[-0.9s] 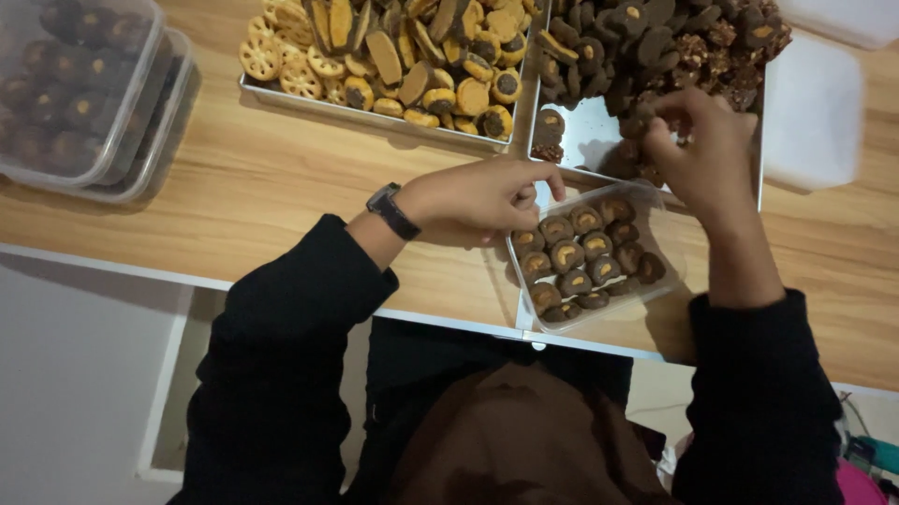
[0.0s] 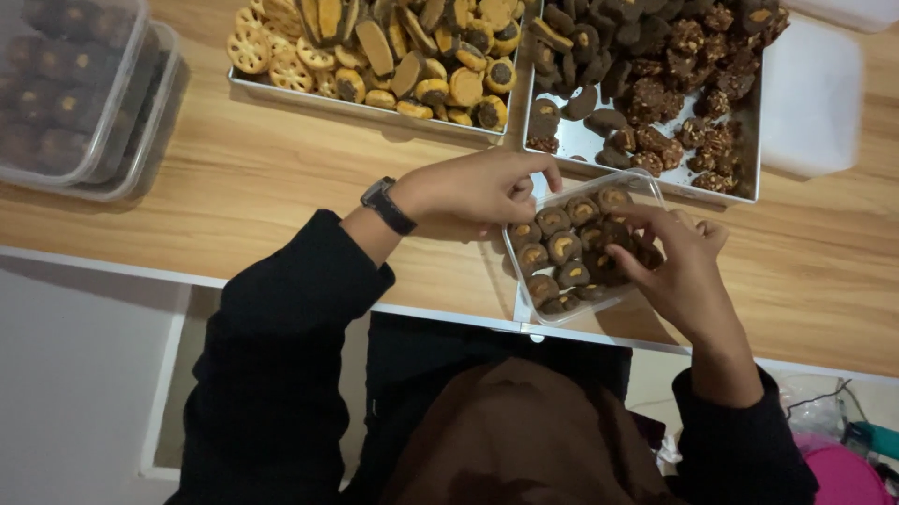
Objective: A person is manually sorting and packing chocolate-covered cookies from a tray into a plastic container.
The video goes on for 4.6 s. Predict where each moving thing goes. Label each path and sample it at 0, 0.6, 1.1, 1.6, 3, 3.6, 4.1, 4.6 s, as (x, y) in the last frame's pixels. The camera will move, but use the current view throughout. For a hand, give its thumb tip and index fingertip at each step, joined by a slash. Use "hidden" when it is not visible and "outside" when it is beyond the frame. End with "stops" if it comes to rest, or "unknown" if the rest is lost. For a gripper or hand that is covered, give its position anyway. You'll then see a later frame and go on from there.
right hand: (612, 253)/(619, 218) (602, 246)/(604, 220) (611, 243)/(601, 225) (622, 180)/(624, 165) (644, 225)/(630, 210) (626, 234)/(635, 223) (627, 238)/(633, 227) (627, 245)/(639, 225)

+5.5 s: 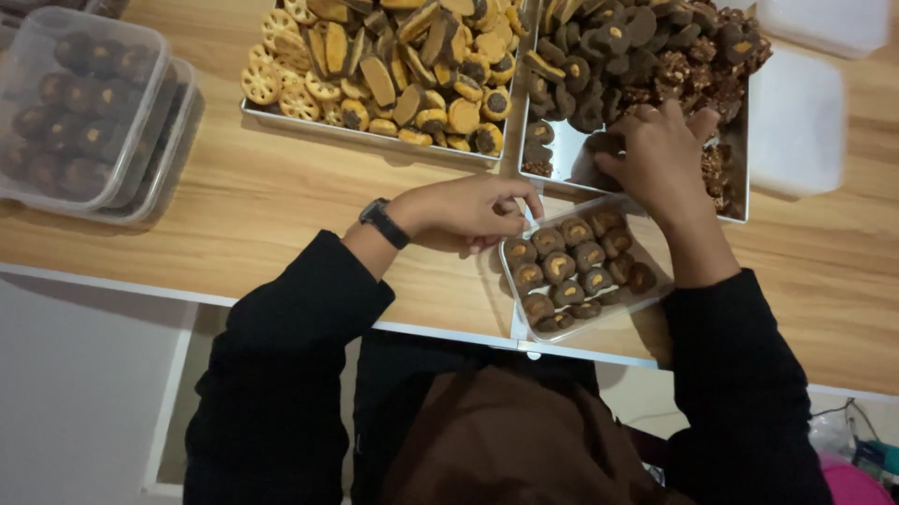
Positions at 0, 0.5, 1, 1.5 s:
round chocolate cookie with nut: (603, 144) (598, 160) (544, 290) (535, 286)
right hand: (599, 159)/(618, 139) (611, 158)/(605, 157) (553, 298)/(546, 286) (546, 310)/(528, 284)

